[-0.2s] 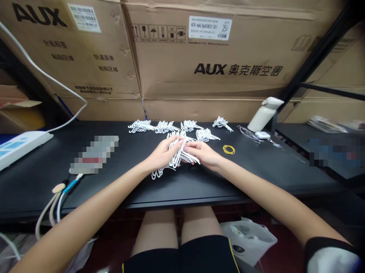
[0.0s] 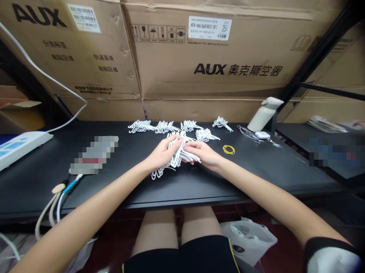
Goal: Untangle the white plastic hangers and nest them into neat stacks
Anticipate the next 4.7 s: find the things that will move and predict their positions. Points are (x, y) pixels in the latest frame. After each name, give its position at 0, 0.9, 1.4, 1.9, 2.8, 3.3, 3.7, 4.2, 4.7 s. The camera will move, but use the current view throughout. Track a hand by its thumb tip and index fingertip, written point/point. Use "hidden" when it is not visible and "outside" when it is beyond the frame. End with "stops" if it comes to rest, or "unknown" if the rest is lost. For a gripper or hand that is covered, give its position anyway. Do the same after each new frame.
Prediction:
bundle of white plastic hangers: (179, 152) (178, 150) (178, 154) (178, 155) (172, 148) (173, 150) (174, 148) (165, 141) (165, 143)
single white plastic hanger: hidden hidden hidden hidden hidden hidden hidden (164, 167) (184, 158)
left hand: (185, 141)/(186, 143) (182, 138)/(181, 142) (185, 143)/(185, 150) (184, 142)/(184, 149) (179, 135)/(178, 140) (182, 138)/(181, 140) (183, 138)/(182, 138) (162, 128)/(168, 131) (167, 129)/(171, 132)
right hand: (182, 147)/(183, 153) (181, 148)/(183, 151) (181, 149)/(183, 156) (182, 149)/(185, 156) (182, 151)/(182, 148) (183, 153)/(180, 151) (183, 150)/(181, 145) (174, 165)/(172, 166) (194, 161)/(192, 161)

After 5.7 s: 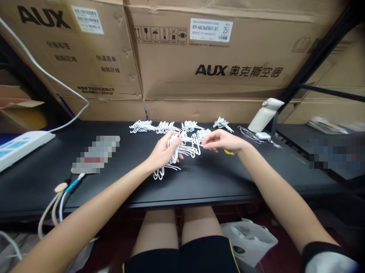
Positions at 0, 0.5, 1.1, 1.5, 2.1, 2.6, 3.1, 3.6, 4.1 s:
bundle of white plastic hangers: (176, 148) (176, 148) (176, 149) (176, 148) (175, 148) (175, 148) (173, 146) (172, 146) (156, 136)
single white plastic hanger: (196, 145) (193, 146) (192, 148) (189, 148) (188, 147) (182, 145) hidden hidden hidden
left hand: (183, 139)/(182, 139) (184, 139)/(182, 139) (184, 140)/(182, 139) (182, 139)/(180, 139) (183, 141)/(181, 140) (181, 139)/(178, 138) (176, 137)/(175, 133) (178, 134)/(178, 134) (157, 122)/(160, 125)
right hand: (204, 149)/(203, 149) (203, 148)/(203, 148) (202, 149)/(200, 149) (201, 150)/(199, 150) (198, 150)/(197, 149) (190, 145)/(191, 145) (188, 145)/(187, 144) (182, 145)/(179, 143) (181, 135)/(184, 141)

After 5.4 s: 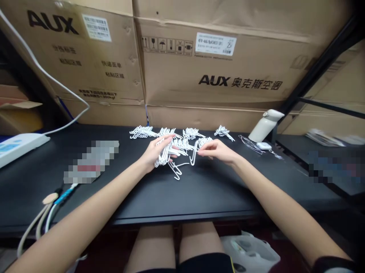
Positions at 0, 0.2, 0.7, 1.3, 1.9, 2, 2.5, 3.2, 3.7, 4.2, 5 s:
bundle of white plastic hangers: (165, 152) (168, 153) (177, 160) (175, 158) (168, 152) (169, 153) (170, 154) (175, 158) (178, 160) (181, 162) (183, 159)
single white plastic hanger: (194, 152) (191, 156) (186, 160) hidden hidden hidden hidden hidden hidden hidden hidden
single white plastic hanger: (177, 170) (177, 170) (177, 170) (177, 170) (188, 164) (193, 155) (193, 156) (185, 159) hidden hidden hidden
left hand: (173, 139)/(175, 137) (177, 140)/(178, 142) (185, 147)/(183, 150) (184, 146)/(182, 146) (174, 138)/(173, 140) (175, 140)/(174, 141) (179, 142)/(177, 143) (184, 147)/(182, 148) (187, 153)/(186, 149) (190, 161)/(189, 155) (188, 168)/(188, 163)
right hand: (198, 155)/(198, 155) (196, 156)/(195, 157) (191, 159)/(191, 162) (197, 154)/(189, 158) (194, 166)/(192, 163) (199, 160)/(197, 156) (200, 160)/(198, 156) (193, 159)/(192, 157) (188, 162)/(187, 160) (188, 165)/(190, 167) (191, 167)/(188, 167)

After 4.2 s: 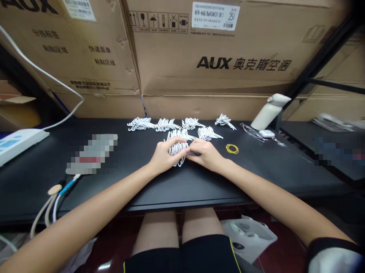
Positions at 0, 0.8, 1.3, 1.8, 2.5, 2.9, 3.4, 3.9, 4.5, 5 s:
bundle of white plastic hangers: (179, 152) (181, 149) (180, 149) (177, 145) (176, 151) (174, 148) (176, 150) (164, 142) stops
yellow rubber band: hidden hidden (232, 148) (236, 139) (198, 135) (200, 141) (189, 144) (178, 148) (174, 154) (173, 157)
left hand: (188, 150)/(187, 144) (186, 158)/(187, 153) (185, 155)/(185, 143) (186, 153)/(184, 145) (187, 154)/(186, 148) (185, 151)/(185, 143) (186, 153)/(189, 147) (174, 138)/(174, 138) (170, 136)/(170, 135) (172, 138)/(172, 137)
right hand: (186, 155)/(188, 157) (189, 156)/(186, 156) (234, 147)/(236, 147) (240, 137)/(241, 138) (198, 130)/(200, 131) (198, 145)/(200, 139) (181, 163)/(190, 150) (180, 154)/(178, 160) (182, 160)/(177, 161) (178, 169)/(176, 171)

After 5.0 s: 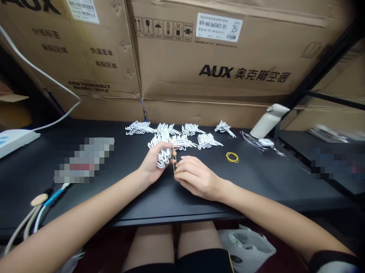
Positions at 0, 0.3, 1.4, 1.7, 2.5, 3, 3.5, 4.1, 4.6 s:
bundle of white plastic hangers: (163, 152) (167, 154) (177, 160) (180, 162) (183, 167) (186, 164) (188, 162) (186, 160) (182, 153)
yellow rubber band: (174, 166) (178, 160) (196, 153) (196, 153) hidden hidden hidden hidden hidden
left hand: (172, 146)/(173, 145) (178, 150)/(181, 151) (187, 169)/(189, 159) (191, 171)/(192, 160) (190, 180)/(188, 169) (195, 178)/(189, 156) (191, 174)/(189, 157) (191, 170)/(190, 162) (188, 159)/(187, 153)
right hand: (179, 179)/(176, 182) (183, 171)/(176, 168) (204, 141)/(198, 144) (200, 148)/(197, 141) (170, 181)/(178, 166) (182, 176)/(182, 167) (199, 159)/(204, 158) (194, 164)/(195, 165) (195, 158)/(200, 160)

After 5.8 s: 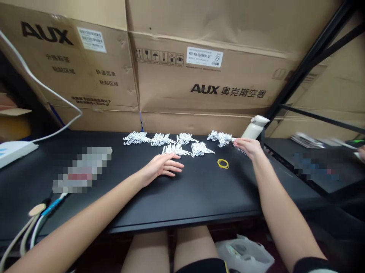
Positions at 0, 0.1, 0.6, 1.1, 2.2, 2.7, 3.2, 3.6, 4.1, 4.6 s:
large stack of white hangers: (174, 149) (174, 149) (174, 149) (174, 149) (174, 149) (144, 150) (140, 152) stops
small stack of white hangers: (200, 149) (200, 149) (200, 149) (200, 149) (199, 150) (186, 157) (175, 157) (178, 160) stops
left hand: (175, 152)/(180, 158) (175, 153)/(179, 159) (176, 154)/(176, 159) (172, 159)/(174, 152) (182, 151)/(179, 151) (152, 153)/(150, 151) (168, 158)/(167, 147) (181, 168)/(183, 154) (183, 170)/(186, 157) (181, 167)/(180, 156)
right hand: (236, 137)/(235, 138) (237, 138)/(235, 139) (230, 149)/(234, 148) (205, 146)/(204, 143) (193, 155)/(189, 148) (180, 168)/(175, 155) (181, 157)/(177, 145) (189, 162)/(187, 160) (188, 163)/(187, 164) (199, 161)/(202, 162)

